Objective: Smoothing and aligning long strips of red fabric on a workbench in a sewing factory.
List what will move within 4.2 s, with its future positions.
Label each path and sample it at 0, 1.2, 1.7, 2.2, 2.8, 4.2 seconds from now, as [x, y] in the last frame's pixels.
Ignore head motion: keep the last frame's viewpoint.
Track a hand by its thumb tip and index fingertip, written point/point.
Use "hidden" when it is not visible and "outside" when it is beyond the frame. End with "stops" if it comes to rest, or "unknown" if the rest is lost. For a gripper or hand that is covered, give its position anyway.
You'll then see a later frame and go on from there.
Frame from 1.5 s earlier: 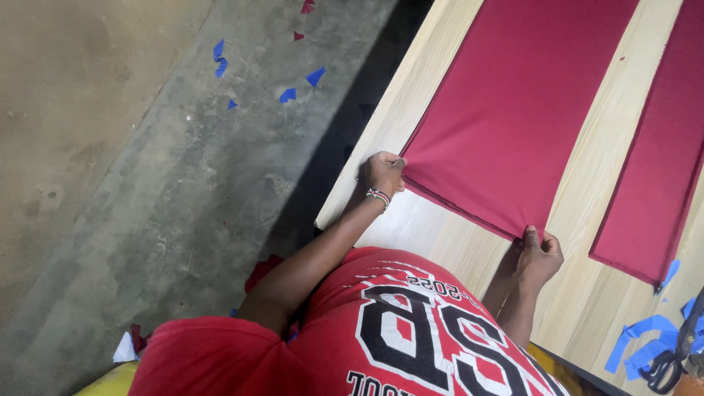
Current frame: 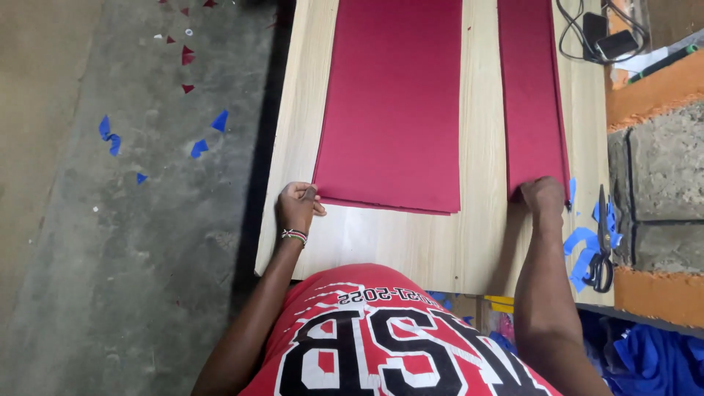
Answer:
long red fabric panel: [531, 97] [431, 48] [404, 60] [404, 98] [396, 94] [394, 104]
left hand: [314, 188]/[314, 189] [431, 126]/[408, 137] [343, 117]/[340, 126] [333, 171]/[328, 170] [323, 184]/[322, 184] [322, 190]/[321, 190]
right hand: [528, 185]/[532, 193] [440, 143]/[399, 158] [464, 134]/[460, 132] [462, 182]/[465, 190] [463, 195]/[465, 198] [461, 203]/[463, 203]

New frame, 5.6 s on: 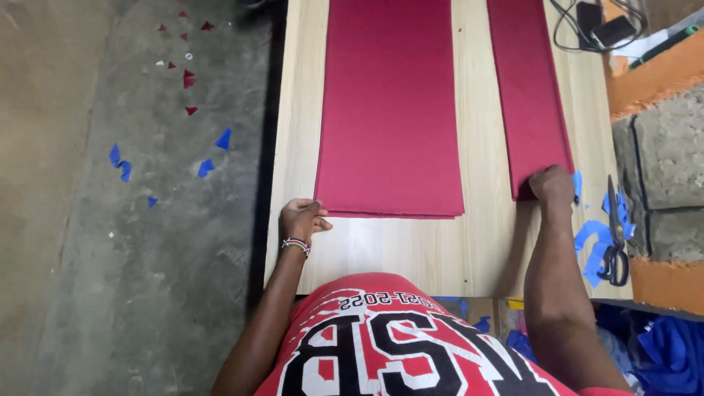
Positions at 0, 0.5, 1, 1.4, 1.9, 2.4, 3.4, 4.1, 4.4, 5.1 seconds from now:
long red fabric panel: [530, 99] [529, 83] [534, 79] [525, 72] [522, 71] [520, 72] [517, 65] [515, 63] [515, 64] [510, 55]
triangular blue fabric scrap: [577, 183] [557, 187] [535, 192] [518, 195] hidden hidden hidden hidden hidden [517, 202]
left hand: [319, 202]/[316, 204] [317, 204]/[315, 206] [315, 202]/[314, 205] [316, 203]/[315, 204] [315, 203]/[316, 204] [316, 202]/[312, 202] [316, 200]/[313, 203] [317, 200]/[315, 203] [318, 200]/[315, 203] [326, 190]/[326, 194]
right hand: [541, 176]/[547, 177] [541, 170]/[545, 180] [560, 165]/[564, 172] [535, 171]/[534, 173] [524, 180]/[522, 179] [518, 179]/[515, 182] [515, 177]/[512, 180] [515, 178]/[514, 181] [517, 180]/[517, 183] [523, 175]/[523, 179]

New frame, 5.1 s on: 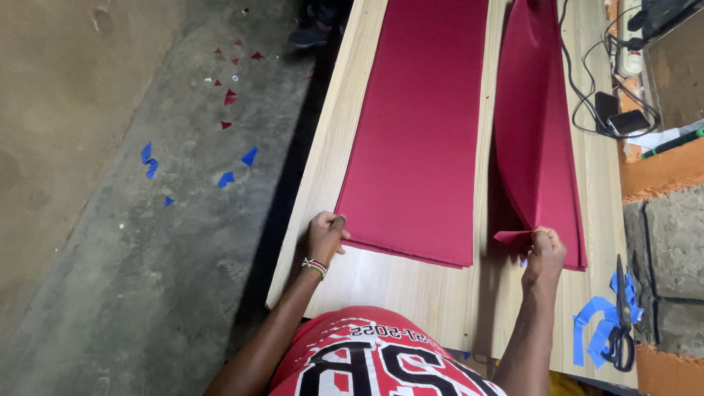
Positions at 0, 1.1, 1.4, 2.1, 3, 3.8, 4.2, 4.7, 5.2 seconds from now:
long red fabric panel: [532, 126] [440, 111] [427, 159] [417, 176] [415, 178] [417, 185] [442, 158] stops
long red fabric panel: [568, 209] [568, 209] [568, 209] [568, 209] [568, 209] [568, 209] [568, 209] [556, 192] [558, 177]
triangular blue fabric scrap: [525, 262] [375, 247] [375, 247] [375, 247] [345, 269] [296, 251] stops
left hand: [343, 218]/[342, 222] [380, 169]/[381, 167] [357, 205]/[355, 204] [346, 218]/[346, 219] [330, 282]/[335, 287] [352, 237]/[364, 231] [347, 241]/[355, 236] [342, 249]/[351, 245] [354, 232]/[361, 224]
right hand: [533, 237]/[533, 240] [488, 171]/[479, 166] [485, 219]/[484, 221] [481, 237]/[484, 239] [478, 241]/[480, 243] [477, 243]/[478, 249] [492, 244]/[493, 244] [536, 236]/[546, 242] [560, 229]/[561, 236]

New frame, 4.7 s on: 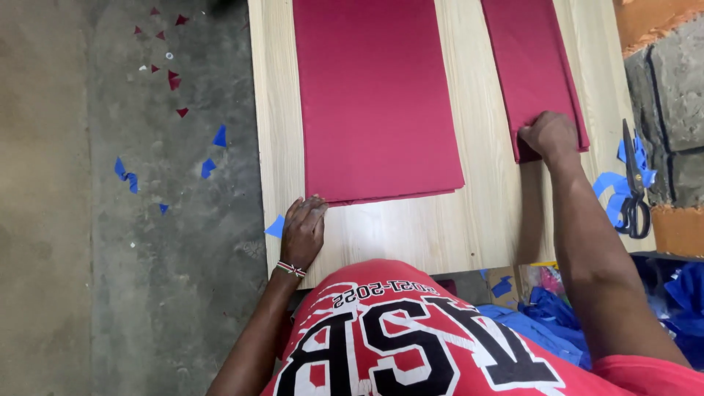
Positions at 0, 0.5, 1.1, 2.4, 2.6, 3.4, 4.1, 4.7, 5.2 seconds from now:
long red fabric panel: [533, 75] [505, 59] [413, 99] [291, 154] [294, 151] [267, 173] [276, 160] [313, 134] [313, 134]
long red fabric panel: hidden hidden [500, 48] [500, 48] [500, 48] [500, 48] [500, 48] [500, 48] [517, 60]
left hand: [321, 213]/[328, 206] [323, 196]/[327, 185] [431, 160]/[436, 158] [341, 149]/[333, 150] [334, 166]/[326, 167] [318, 190]/[317, 194] [316, 191]/[315, 196] [311, 192]/[312, 196] [309, 197]/[308, 198]
right hand: [525, 129]/[537, 132] [545, 118]/[547, 125] [515, 133]/[518, 135] [474, 136]/[476, 142] [470, 154]/[476, 164] [461, 173]/[464, 176] [459, 174]/[464, 177] [535, 127]/[540, 128] [529, 129]/[537, 130]

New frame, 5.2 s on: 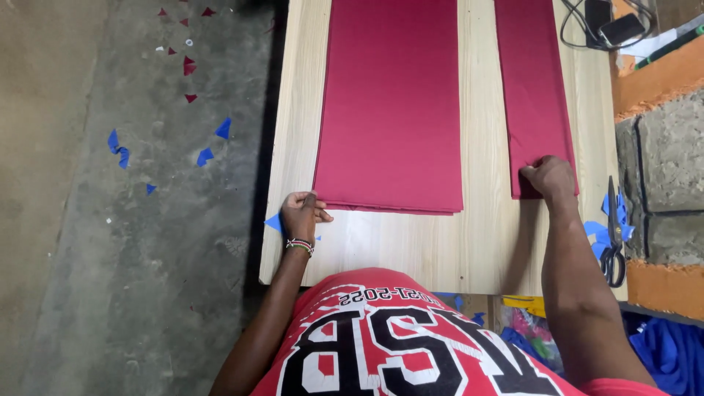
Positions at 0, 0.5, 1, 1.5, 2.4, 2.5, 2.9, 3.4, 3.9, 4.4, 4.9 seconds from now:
long red fabric panel: [535, 97] [502, 78] [422, 12] [405, 81] [347, 119] [345, 124] [335, 132] [325, 142] [357, 118] stops
long red fabric panel: hidden [527, 81] [527, 81] [527, 81] [527, 81] [527, 81] [527, 81] [527, 81] [527, 81] [533, 80] [442, 78]
left hand: [313, 194]/[312, 195] [313, 181]/[313, 180] [425, 111]/[416, 120] [351, 139]/[353, 144] [325, 188]/[322, 188] [325, 189]/[323, 189] [325, 191]/[324, 194] [321, 193]/[322, 195] [315, 195]/[317, 193] [309, 196]/[309, 194] [407, 138]/[395, 134]
right hand: [528, 168]/[534, 170] [510, 158]/[508, 157] [407, 148]/[386, 138] [461, 130]/[452, 125] [466, 185]/[467, 183] [466, 185]/[468, 186] [465, 186]/[470, 189] [465, 189]/[468, 192] [535, 178]/[534, 182] [537, 162]/[537, 167] [434, 160]/[430, 158]

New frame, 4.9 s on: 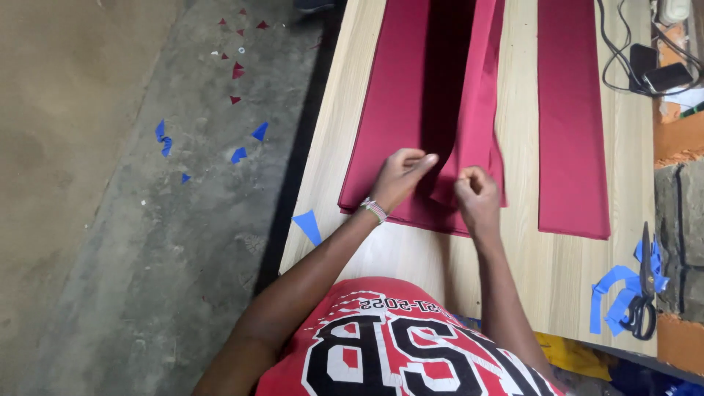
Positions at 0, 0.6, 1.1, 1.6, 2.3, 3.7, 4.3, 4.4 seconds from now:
long red fabric panel: [479, 105] [463, 71] [433, 126] [435, 137] [423, 135] [415, 110] stops
long red fabric panel: [571, 116] [571, 116] [571, 116] [571, 116] [571, 116] [571, 116] [533, 98] [521, 111]
left hand: [436, 158]/[425, 154] [435, 124]/[437, 121] [360, 166]/[351, 167] [366, 177]/[360, 176] [356, 195]/[352, 198] [348, 195]/[346, 198] [345, 200]/[346, 200] [345, 200]/[346, 201]
right hand: [460, 183]/[457, 181] [473, 125]/[460, 121] [461, 195]/[465, 198] [493, 222]/[493, 220] [497, 225]/[498, 230] [559, 208]/[568, 220] [570, 197]/[575, 205] [574, 194]/[576, 204]

